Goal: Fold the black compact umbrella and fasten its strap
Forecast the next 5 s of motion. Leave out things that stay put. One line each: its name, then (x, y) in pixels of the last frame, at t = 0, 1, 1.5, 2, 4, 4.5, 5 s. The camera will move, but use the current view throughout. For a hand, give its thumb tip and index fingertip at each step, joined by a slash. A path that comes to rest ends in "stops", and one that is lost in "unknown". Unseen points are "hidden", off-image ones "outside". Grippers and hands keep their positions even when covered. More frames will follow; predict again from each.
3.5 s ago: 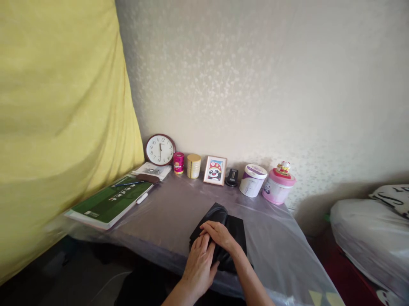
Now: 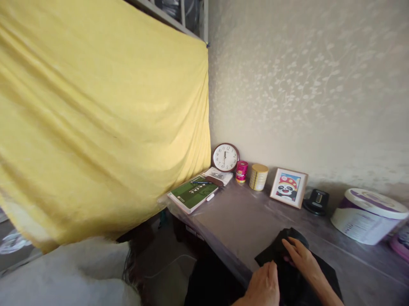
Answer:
black compact umbrella: (289, 265) (293, 272) (293, 276) (297, 277) (289, 281) (297, 293) (305, 297)
left hand: outside/(274, 263) outside/(287, 271) outside/(284, 267) (273, 303)/(283, 265) unknown
right hand: (284, 244)/(282, 241) (287, 254)/(278, 249) (307, 235)/(300, 233) (357, 296)/(345, 296) (286, 260)/(300, 252) (304, 269)/(315, 267) (317, 281)/(331, 272)

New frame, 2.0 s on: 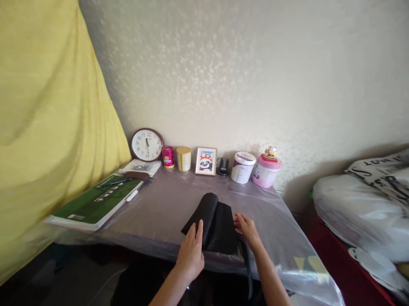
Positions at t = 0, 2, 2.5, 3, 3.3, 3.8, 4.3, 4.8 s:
black compact umbrella: (210, 224) (207, 229) (209, 234) (212, 234) (215, 231) (216, 232) (215, 240) (212, 243)
right hand: (237, 214)/(234, 217) (204, 215)/(213, 205) (211, 216)/(220, 210) (216, 220)/(225, 209) (220, 219)/(227, 211) (218, 222)/(227, 210) (214, 224)/(218, 214) (213, 227)/(214, 220)

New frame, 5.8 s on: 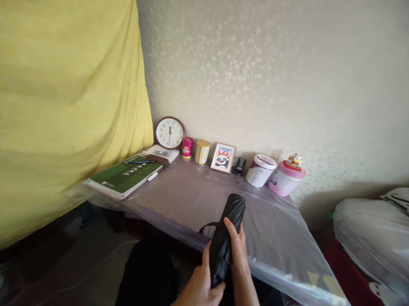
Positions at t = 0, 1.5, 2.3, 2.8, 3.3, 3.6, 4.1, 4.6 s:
black compact umbrella: (226, 237) (223, 218) (222, 216) (222, 220) (221, 221) (221, 219) (223, 220) (217, 216)
left hand: (224, 284)/(212, 245) (215, 241)/(215, 212) (211, 239)/(219, 218) (210, 245)/(215, 219) (203, 247)/(211, 220) (199, 249)/(212, 221) (198, 247)/(211, 222) (196, 228)/(198, 208)
right hand: (228, 220)/(227, 216) (226, 211)/(236, 207) (226, 221)/(224, 222) (218, 209)/(218, 207) (223, 207)/(219, 204) (219, 212)/(214, 207) (247, 224)/(243, 218) (252, 227)/(247, 224)

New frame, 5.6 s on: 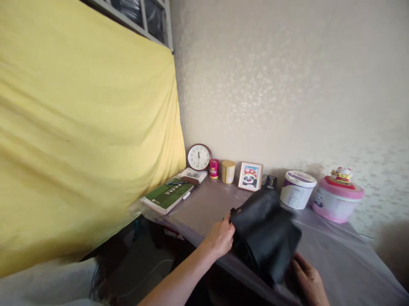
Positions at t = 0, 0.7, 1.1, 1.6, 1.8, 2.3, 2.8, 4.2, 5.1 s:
black compact umbrella: (263, 231) (264, 216) (260, 229) (262, 235) (261, 236) (266, 243) (268, 246) (263, 246) (262, 247)
left hand: (235, 242)/(239, 224) (243, 247)/(237, 245) (245, 252)/(245, 245) (245, 255)/(244, 236) (243, 259)/(241, 235) (240, 264)/(243, 231) (242, 265)/(240, 233) (252, 273)/(254, 251) (245, 270)/(250, 246)

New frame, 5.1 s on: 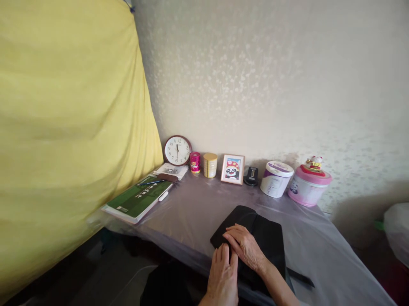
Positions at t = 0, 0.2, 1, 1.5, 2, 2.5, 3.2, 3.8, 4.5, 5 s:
left hand: (230, 274)/(235, 246) (228, 276)/(233, 245) (223, 273)/(234, 244) (223, 279)/(232, 245) (226, 274)/(230, 248) (229, 274)/(227, 248) (241, 279)/(238, 245) (231, 264)/(233, 241) (228, 278)/(232, 240) (228, 278)/(232, 241)
right hand: (227, 236)/(223, 239) (228, 231)/(224, 234) (278, 225)/(279, 224) (276, 248)/(276, 246) (241, 219)/(238, 217) (234, 220)/(230, 223) (227, 238)/(223, 244) (236, 208)/(235, 214) (272, 245)/(274, 243) (268, 231)/(261, 227)

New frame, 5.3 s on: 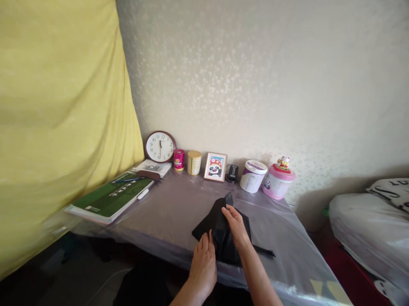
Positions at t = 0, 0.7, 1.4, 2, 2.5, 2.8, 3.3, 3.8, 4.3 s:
left hand: (206, 262)/(212, 235) (210, 253)/(208, 238) (215, 256)/(218, 233) (212, 255)/(216, 230) (212, 260)/(213, 230) (212, 269)/(213, 230) (210, 263)/(213, 230) (210, 265)/(213, 230) (207, 267)/(212, 230)
right hand: (224, 208)/(220, 205) (209, 211)/(206, 210) (209, 226)/(203, 227) (216, 200)/(212, 202) (213, 213)/(208, 218) (221, 199)/(218, 200) (251, 225)/(249, 227) (250, 226)/(248, 230) (246, 225)/(244, 231)

